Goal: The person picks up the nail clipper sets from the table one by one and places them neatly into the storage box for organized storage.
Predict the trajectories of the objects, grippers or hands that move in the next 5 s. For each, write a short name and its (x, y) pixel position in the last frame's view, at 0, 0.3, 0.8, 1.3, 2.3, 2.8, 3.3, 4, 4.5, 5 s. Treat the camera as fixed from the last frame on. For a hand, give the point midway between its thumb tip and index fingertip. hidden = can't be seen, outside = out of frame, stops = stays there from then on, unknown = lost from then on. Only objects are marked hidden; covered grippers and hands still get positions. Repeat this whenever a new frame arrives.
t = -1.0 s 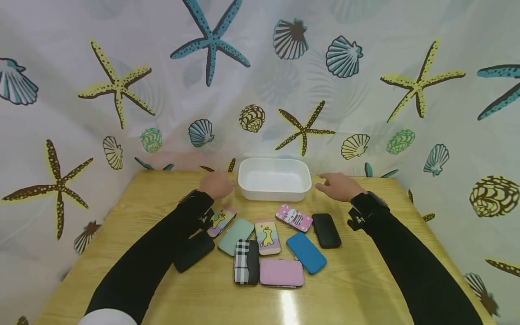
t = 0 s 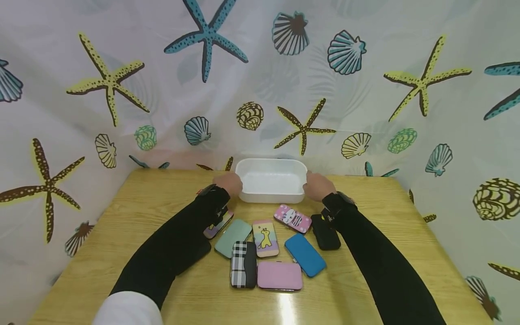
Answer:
white plastic storage box: (271, 181) (272, 183) (273, 188) (274, 192) stops
black nail clipper case: (326, 232) (326, 232) (326, 232) (326, 232) (326, 232) (322, 231) (327, 202) (290, 192) (293, 199) (293, 198)
left hand: (239, 189) (238, 195) (237, 202) stops
right hand: (307, 180) (307, 182) (309, 187) (310, 192) (321, 211) (318, 228) (317, 202) (284, 193) (290, 197) (286, 198)

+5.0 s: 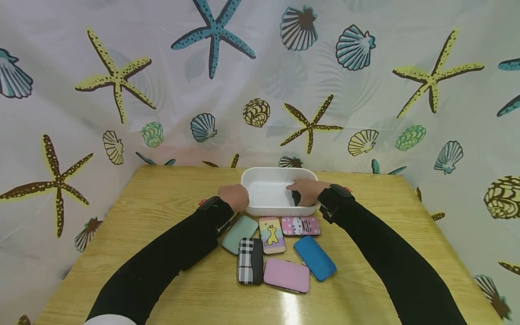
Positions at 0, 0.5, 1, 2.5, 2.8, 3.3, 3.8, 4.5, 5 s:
blue cartoon nail clipper case: (315, 258) (315, 258) (315, 258) (315, 260) (316, 261) (311, 244) (308, 241) (312, 243) (310, 233)
right hand: (292, 195) (302, 197) (307, 239) (309, 263) (308, 264) (306, 250) (307, 246) (310, 242) (303, 233)

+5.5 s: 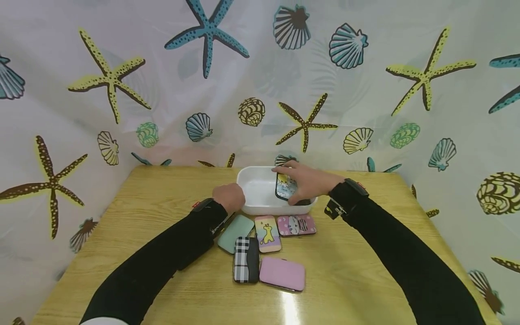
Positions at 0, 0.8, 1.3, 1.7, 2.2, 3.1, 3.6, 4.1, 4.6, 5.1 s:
blue cartoon nail clipper case: (286, 186) (274, 194) (275, 196) (276, 196) stops
pink Hello Kitty nail clipper case: (297, 225) (297, 225) (297, 225) (297, 225) (297, 225) (297, 225) (297, 225) (291, 225) (297, 234) (299, 239)
right hand: (281, 186) (271, 193) (270, 197) (272, 199) (273, 199) (278, 193) (294, 211) (291, 228) (295, 235) (298, 241)

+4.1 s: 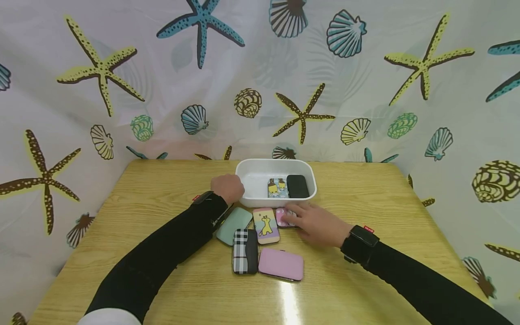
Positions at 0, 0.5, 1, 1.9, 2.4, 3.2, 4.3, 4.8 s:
pink Hello Kitty nail clipper case: (289, 218) (295, 227) (297, 231) (296, 232) (271, 181) (251, 186) (254, 189) (258, 187)
right hand: (289, 221) (293, 227) (296, 233) (288, 231) (263, 181) (247, 185) (251, 188) (260, 186)

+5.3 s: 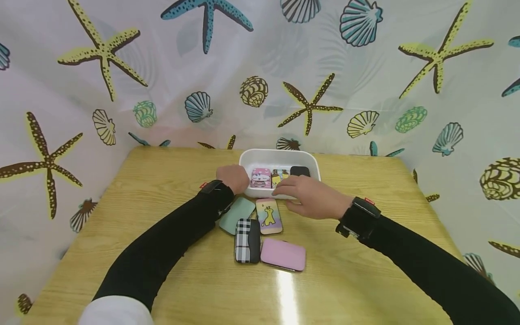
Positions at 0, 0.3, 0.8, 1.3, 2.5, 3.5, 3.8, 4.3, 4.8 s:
plain pink nail clipper case: (283, 255) (283, 255) (279, 257) (286, 268) (305, 188) (300, 181) (301, 181) stops
right hand: (279, 198) (277, 233) (278, 262) (281, 265) (296, 190) (294, 179) stops

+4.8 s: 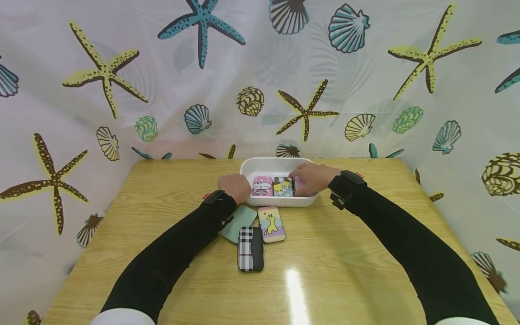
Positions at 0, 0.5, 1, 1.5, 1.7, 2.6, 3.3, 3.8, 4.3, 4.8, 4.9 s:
pastel giraffe nail clipper case: (271, 224) (271, 224) (270, 228) (279, 234) (284, 235) (282, 182) stops
right hand: (292, 185) (275, 203) (266, 230) (275, 237) (280, 238) (275, 190) (276, 188) (276, 190) (276, 191) (276, 184) (277, 184)

